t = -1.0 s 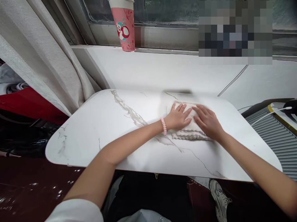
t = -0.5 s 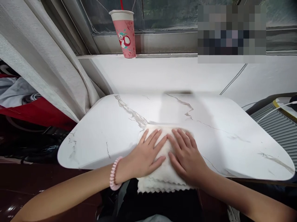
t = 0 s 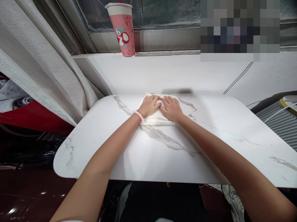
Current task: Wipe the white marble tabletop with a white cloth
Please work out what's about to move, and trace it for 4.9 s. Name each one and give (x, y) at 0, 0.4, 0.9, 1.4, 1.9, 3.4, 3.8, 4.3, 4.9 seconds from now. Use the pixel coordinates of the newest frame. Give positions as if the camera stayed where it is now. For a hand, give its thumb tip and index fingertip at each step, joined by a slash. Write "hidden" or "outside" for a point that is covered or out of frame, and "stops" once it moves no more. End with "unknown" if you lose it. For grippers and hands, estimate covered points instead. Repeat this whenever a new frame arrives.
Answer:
white cloth with scalloped edge: (160, 110) (154, 104) (141, 128) (98, 153) (113, 111) (109, 155) (136, 104) (141, 101) (147, 146)
left hand: (160, 103)/(161, 101) (154, 95)/(155, 94) (140, 121)/(142, 117) (99, 140)/(105, 133) (112, 103)/(115, 101) (108, 141)/(109, 133) (134, 96)/(136, 95) (140, 95)/(141, 93) (147, 135)/(147, 127)
right hand: (161, 105)/(160, 99) (156, 97)/(156, 92) (141, 126)/(143, 115) (100, 146)/(102, 131) (112, 106)/(114, 100) (111, 145)/(107, 133) (137, 99)/(135, 94) (143, 97)/(140, 92) (151, 138)/(147, 127)

